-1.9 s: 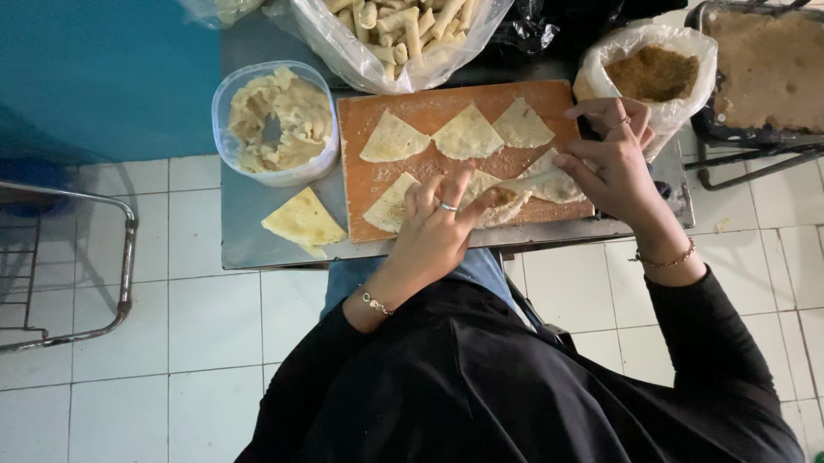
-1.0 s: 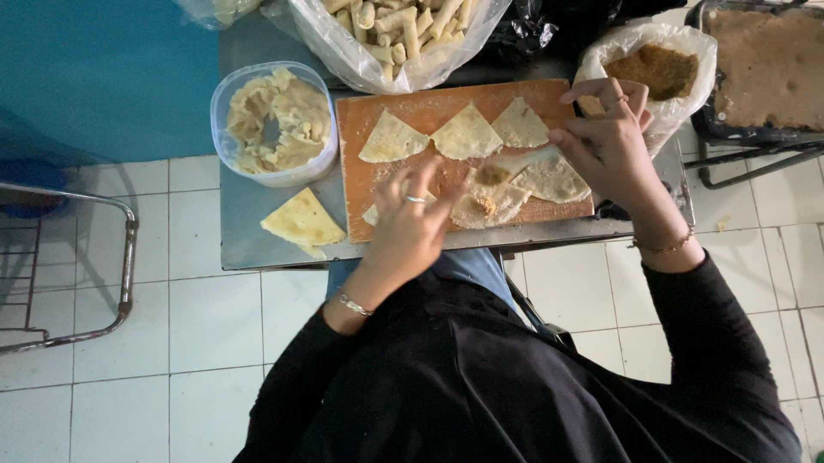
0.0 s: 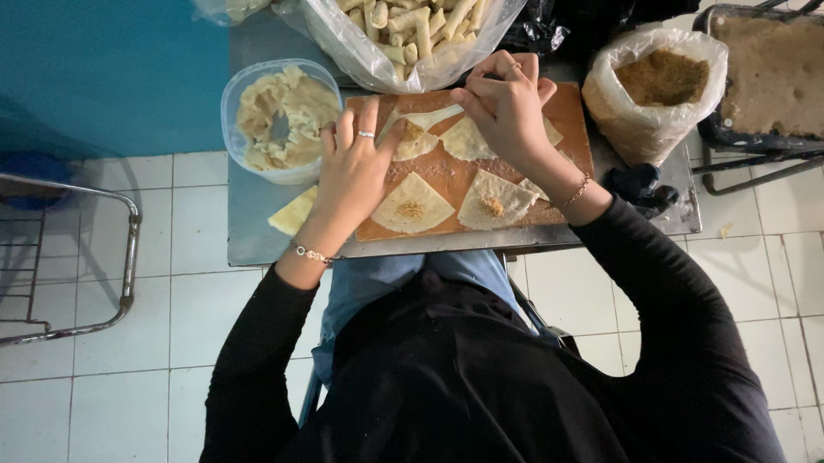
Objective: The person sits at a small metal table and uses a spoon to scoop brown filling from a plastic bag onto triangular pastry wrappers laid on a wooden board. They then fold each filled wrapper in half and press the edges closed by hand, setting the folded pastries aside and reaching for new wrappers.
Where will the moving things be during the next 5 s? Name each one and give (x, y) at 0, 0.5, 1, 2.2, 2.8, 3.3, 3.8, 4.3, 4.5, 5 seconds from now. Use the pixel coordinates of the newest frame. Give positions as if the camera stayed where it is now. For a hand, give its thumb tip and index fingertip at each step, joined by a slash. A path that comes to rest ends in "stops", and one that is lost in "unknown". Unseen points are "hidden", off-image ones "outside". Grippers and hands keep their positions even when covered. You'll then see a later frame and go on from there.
white plastic spoon: (440, 114) (445, 121) (508, 119) (530, 119) (569, 122) (569, 124) (586, 140) (583, 197) (582, 203) (586, 205)
left hand: (381, 154)/(401, 122) (377, 170)/(397, 140) (435, 165)/(464, 135) (447, 163)/(469, 144) (503, 142)/(526, 126) (494, 150)/(520, 134) (511, 154)/(530, 140) (510, 141)/(504, 145) (509, 135)/(503, 140) (504, 133)/(503, 136)
right hand: (454, 96)/(466, 98) (461, 101)/(474, 106) (531, 106)/(537, 105) (561, 106)/(568, 108) (602, 115)/(608, 109) (603, 115)/(608, 116) (620, 140)/(625, 140) (599, 219)/(614, 216) (591, 227)/(608, 227) (595, 234)/(615, 234)

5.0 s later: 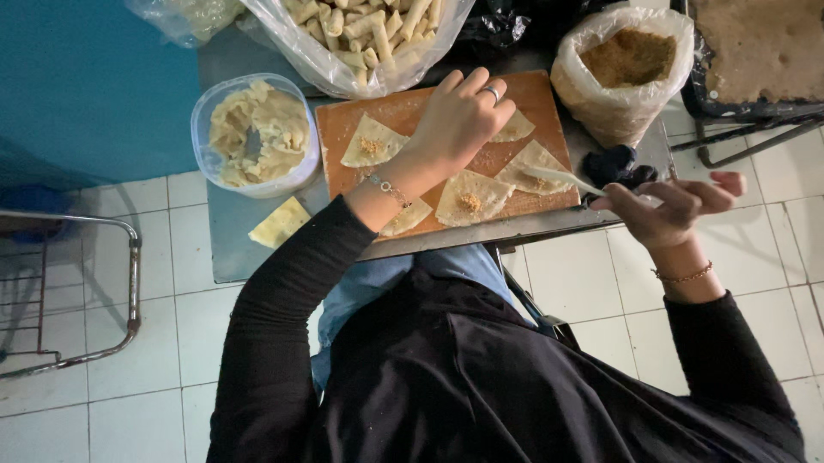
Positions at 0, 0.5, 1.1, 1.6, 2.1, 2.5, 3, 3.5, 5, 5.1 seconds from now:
white plastic spoon: (575, 181) (653, 80) (630, 73) stops
triangular pastry wrapper: (536, 172) (536, 172) (540, 169) (544, 168) (544, 166) (543, 169) (542, 168) (543, 161) stops
left hand: (486, 118)/(485, 122) (474, 127)/(488, 120) (496, 177)/(498, 174) (521, 165)/(531, 147) (537, 175)/(555, 145) (529, 180)/(532, 178) (526, 184)/(525, 182) (541, 181)/(526, 175) (524, 175)/(523, 173) (524, 176)/(520, 176)
right hand: (589, 209)/(609, 206) (677, 111)/(702, 113) (565, 191)/(579, 188) (560, 185)/(571, 181) (554, 179)/(561, 171) (574, 186)/(573, 170) (553, 198)/(579, 160) (554, 181)/(562, 165) (546, 180)/(550, 173) (543, 182)/(549, 175)

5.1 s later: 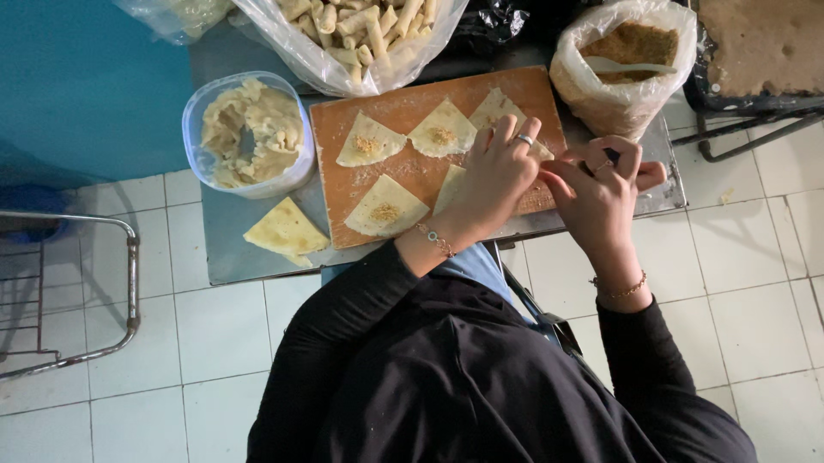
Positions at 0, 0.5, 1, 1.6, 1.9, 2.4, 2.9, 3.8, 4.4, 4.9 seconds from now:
triangular pastry wrapper: (542, 153) (538, 152) (533, 142) (528, 130) (529, 165) hidden hidden hidden hidden hidden
left hand: (523, 172)/(519, 172) (522, 176)/(527, 169) (523, 166)/(528, 145) (445, 188)/(455, 144) (389, 228)/(398, 208) (364, 218)/(349, 207) (375, 221)/(368, 217) (395, 219)/(393, 207) (398, 234)/(395, 207) (391, 208)/(388, 197)
right hand: (541, 178)/(547, 170) (549, 169)/(542, 160) (548, 165)/(537, 142) (540, 145)/(536, 132) (528, 176)/(525, 158) (431, 195)/(431, 174) (421, 208)/(427, 195) (416, 220)/(405, 179) (415, 212)/(401, 180) (405, 206)/(403, 198)

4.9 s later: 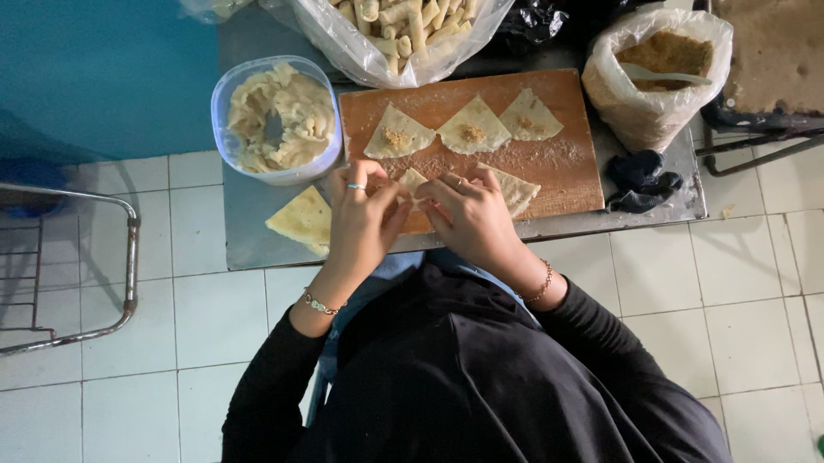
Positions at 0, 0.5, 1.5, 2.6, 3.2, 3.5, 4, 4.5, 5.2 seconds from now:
triangular pastry wrapper: (412, 192) (412, 188) (411, 184) (413, 172) (415, 157) (423, 91) hidden hidden hidden
left hand: (407, 205)/(404, 193) (406, 217)/(400, 205) (407, 206)/(409, 193) (409, 196)/(402, 159) (367, 194)/(370, 159) (390, 210)/(391, 181) (464, 211)/(449, 198) (471, 214)/(471, 200) (489, 203)/(502, 176)
right hand: (421, 203)/(421, 195) (432, 209)/(419, 194) (417, 204)/(418, 193) (432, 195)/(416, 170) (420, 174)/(412, 153) (458, 78)/(429, 72) (539, 147)/(534, 136) (523, 195)/(533, 184) (514, 200)/(534, 162)

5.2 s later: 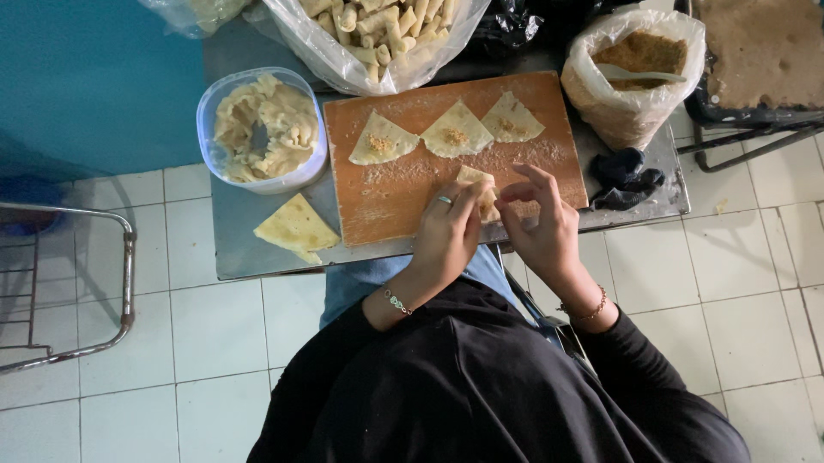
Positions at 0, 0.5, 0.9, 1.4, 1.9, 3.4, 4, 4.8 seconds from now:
triangular pastry wrapper: (480, 193) (480, 194) (477, 188) (477, 189) (473, 184) (471, 184) (473, 179) (471, 174)
left hand: (477, 207)/(488, 180) (477, 210)/(489, 185) (478, 214)/(483, 192) (484, 229)/(479, 198) (475, 210)/(467, 196) (477, 208)/(469, 192) (461, 205)/(465, 190) (462, 200)/(459, 185)
right hand: (502, 203)/(520, 165) (503, 203)/(522, 165) (498, 212)/(499, 172) (497, 211)/(492, 167) (487, 204)/(484, 193) (491, 200)/(484, 187) (484, 202)/(477, 191) (492, 200)/(473, 182)

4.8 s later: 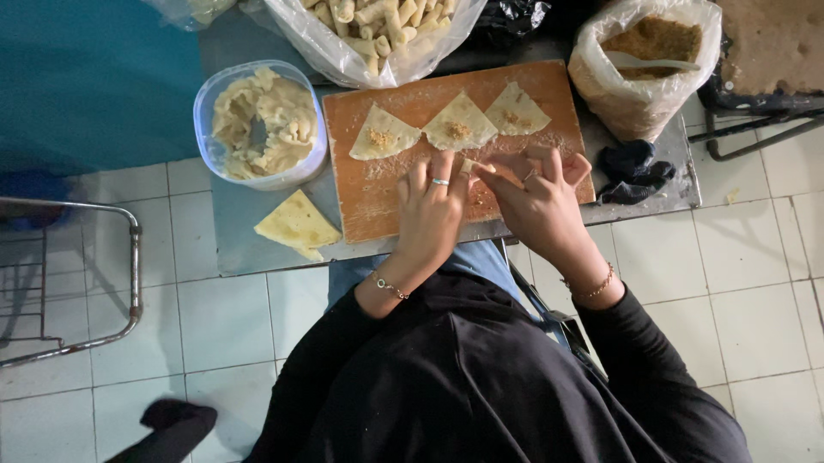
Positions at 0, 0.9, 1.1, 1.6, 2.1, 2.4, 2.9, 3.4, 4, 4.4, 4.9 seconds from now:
triangular pastry wrapper: (472, 167) (463, 152) (465, 159) (447, 183) hidden hidden hidden hidden hidden hidden hidden
triangular pastry wrapper: (382, 135) (382, 135) (382, 135) (382, 135) (388, 131) (387, 130) (392, 136) (420, 193) (416, 188) (418, 194) (416, 186)
left hand: (464, 191)/(461, 176) (452, 191)/(452, 156) (452, 188)/(455, 149) (362, 159)/(357, 150) (362, 150)/(353, 151) (358, 154)/(356, 146) (371, 152)/(368, 130) (405, 212)/(402, 188) (422, 209)/(425, 182) (424, 223)/(418, 198) (421, 212)/(416, 199)
right hand: (495, 191)/(476, 173) (488, 179)/(468, 160) (480, 177)/(466, 157) (453, 188)/(444, 189) (414, 129)/(422, 118) (417, 135)/(422, 131) (413, 131)/(417, 118) (440, 197)/(443, 158) (435, 211)/(437, 165) (430, 227)/(424, 163) (437, 203)/(425, 176)

